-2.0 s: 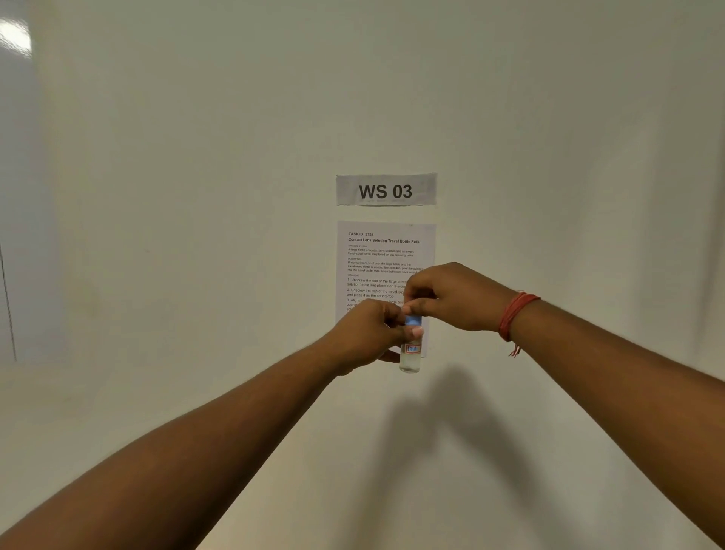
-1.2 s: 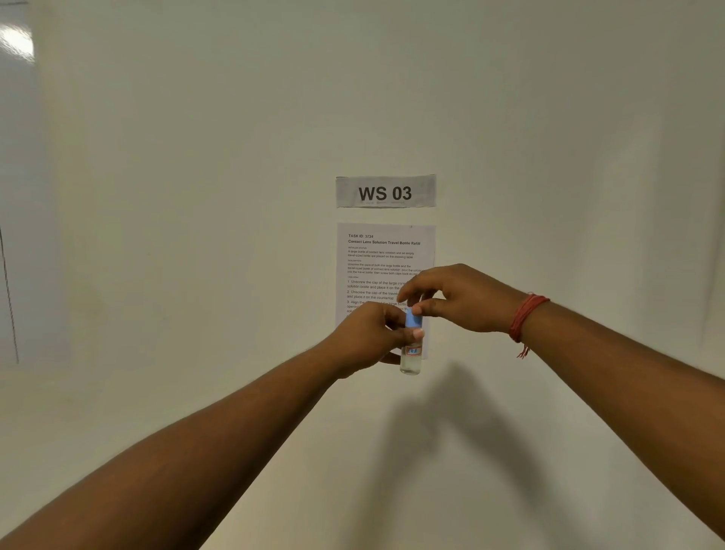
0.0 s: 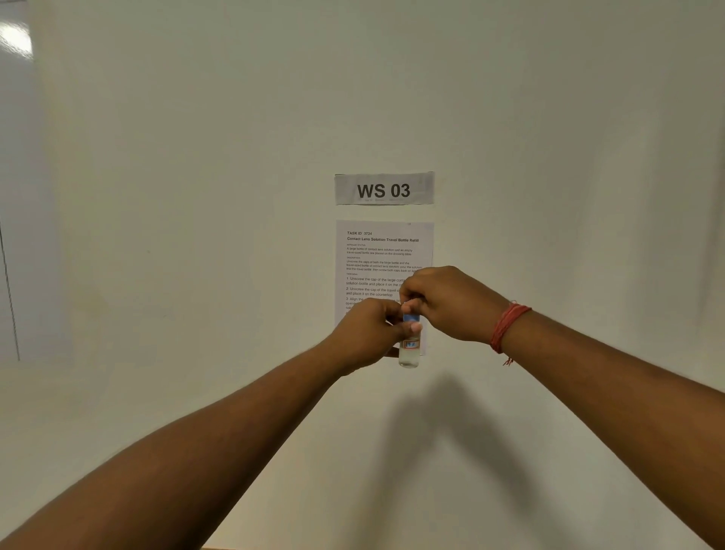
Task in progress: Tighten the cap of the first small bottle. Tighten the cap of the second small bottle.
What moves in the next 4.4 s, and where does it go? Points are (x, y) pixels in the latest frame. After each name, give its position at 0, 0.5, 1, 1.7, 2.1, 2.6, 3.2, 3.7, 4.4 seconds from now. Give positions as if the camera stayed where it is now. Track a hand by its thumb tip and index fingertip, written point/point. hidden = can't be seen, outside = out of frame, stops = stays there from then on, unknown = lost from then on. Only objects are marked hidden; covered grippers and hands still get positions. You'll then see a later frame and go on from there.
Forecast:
small clear bottle: (409, 346) (406, 350) (401, 416) outside outside outside outside stops
small blue cap: (410, 315) (407, 320) (402, 389) outside outside outside outside stops
left hand: (414, 323)/(414, 323) (410, 329)/(409, 328) (407, 398)/(405, 398) outside outside outside outside outside outside
right hand: (407, 299)/(406, 306) (404, 305)/(402, 309) (402, 375)/(398, 377) outside outside outside outside outside outside

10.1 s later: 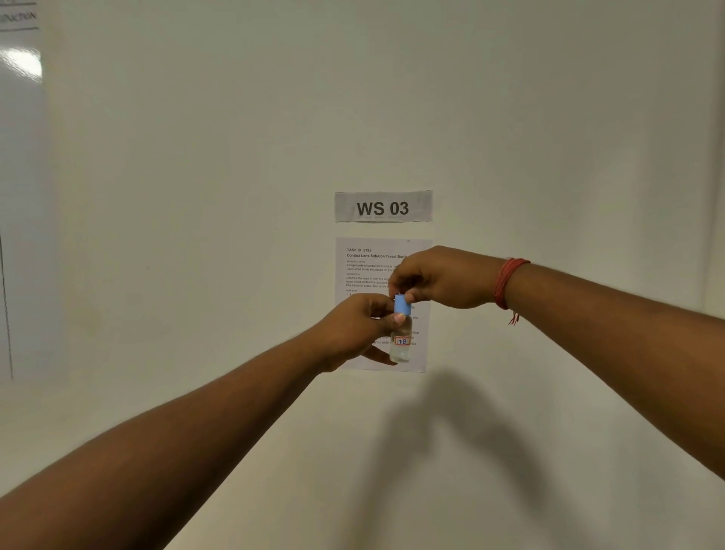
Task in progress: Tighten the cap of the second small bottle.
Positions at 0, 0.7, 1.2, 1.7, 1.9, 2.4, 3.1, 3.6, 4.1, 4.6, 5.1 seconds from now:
small clear bottle: (401, 339) (400, 341) (396, 347) (396, 346) (395, 346) (399, 367) outside outside outside outside outside
small blue cap: (402, 305) (401, 308) (397, 313) (398, 316) (398, 315) (399, 336) outside outside outside outside outside
left hand: (403, 315)/(408, 319) (403, 317)/(407, 323) (399, 322)/(403, 328) (397, 323)/(404, 324) (395, 323)/(403, 322) (400, 346)/(406, 345) outside outside outside outside outside
right hand: (403, 297)/(391, 296) (408, 302)/(391, 298) (404, 305)/(392, 307) (400, 307)/(397, 307) (401, 306)/(397, 305) (395, 328)/(396, 330) outside outside outside outside outside

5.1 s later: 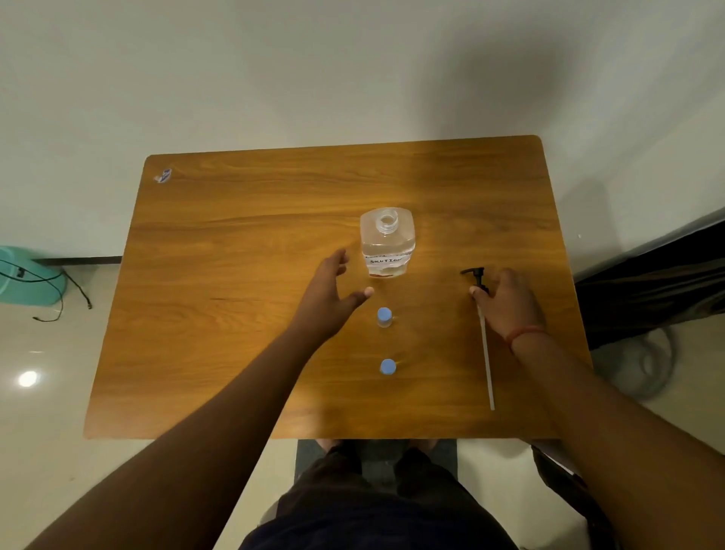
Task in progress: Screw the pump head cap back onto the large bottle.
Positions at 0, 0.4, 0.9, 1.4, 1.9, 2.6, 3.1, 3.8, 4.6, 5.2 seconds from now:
large clear labeled bottle: (387, 243) (389, 240) (390, 238) (388, 184) outside hidden hidden hidden hidden hidden
black pump head with tube: (480, 291) (480, 288) (485, 272) (499, 177) outside hidden hidden hidden hidden hidden
left hand: (369, 291)/(341, 248) (395, 255)/(366, 203) (394, 245)/(381, 206) (398, 163)/(389, 132) unknown
right hand: (473, 285)/(492, 279) (467, 290)/(483, 287) (471, 276)/(480, 272) (480, 181)/(494, 176) outside unknown

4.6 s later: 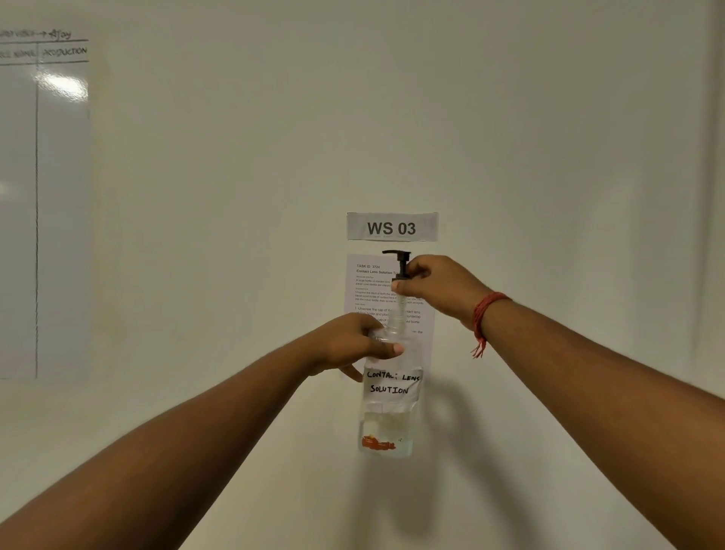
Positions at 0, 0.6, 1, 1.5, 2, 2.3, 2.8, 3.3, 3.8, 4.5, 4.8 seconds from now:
black pump head with tube: (402, 280) (394, 311) (393, 312) (396, 315) (392, 314) (393, 312) (392, 315) (397, 317) (394, 319) (395, 322) (399, 324)
right hand: (390, 285)/(397, 280) (390, 319)/(387, 306) (390, 320)/(384, 306) (389, 309)/(398, 304) (393, 316)/(388, 303) (383, 313)/(398, 307) (397, 314)/(385, 303) (382, 324)/(390, 309) (399, 317)/(388, 305) (398, 323)/(388, 310) (387, 326)/(394, 315)

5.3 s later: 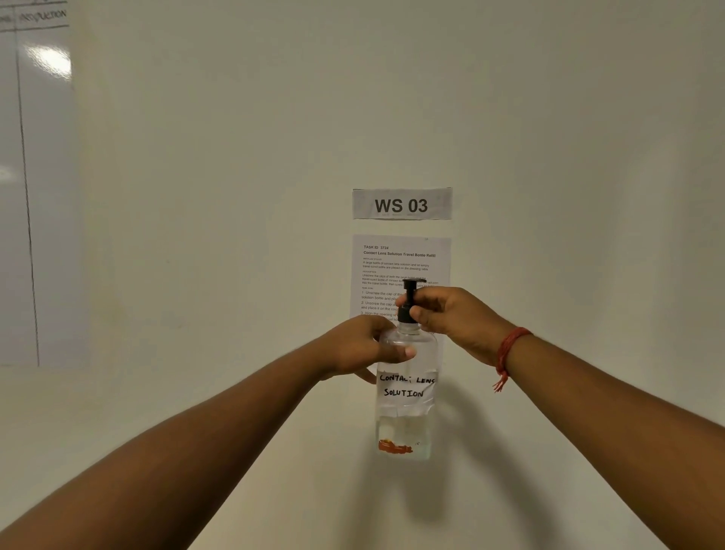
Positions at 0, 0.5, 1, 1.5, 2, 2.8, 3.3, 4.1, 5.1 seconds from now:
large clear labeled bottle: (407, 394) (407, 393) (408, 394) (407, 394) (405, 395) (409, 398) (408, 400) (414, 397) (394, 520)
black pump head with tube: (409, 313) (409, 313) (412, 313) (410, 312) (408, 314) (410, 317) (411, 320) (415, 323) (399, 456)
left hand: (414, 348)/(406, 337) (414, 348)/(405, 335) (414, 350)/(405, 337) (414, 349)/(406, 338) (412, 349)/(405, 338) (414, 351)/(408, 341) (414, 355)/(408, 342) (421, 357)/(409, 346) (401, 499)/(392, 470)
right hand: (411, 312)/(398, 301) (411, 304)/(401, 295) (401, 313)/(401, 302) (406, 313)/(399, 303) (415, 317)/(401, 303) (407, 318)/(401, 305) (414, 316)/(400, 306) (414, 316)/(406, 305) (405, 478)/(403, 459)

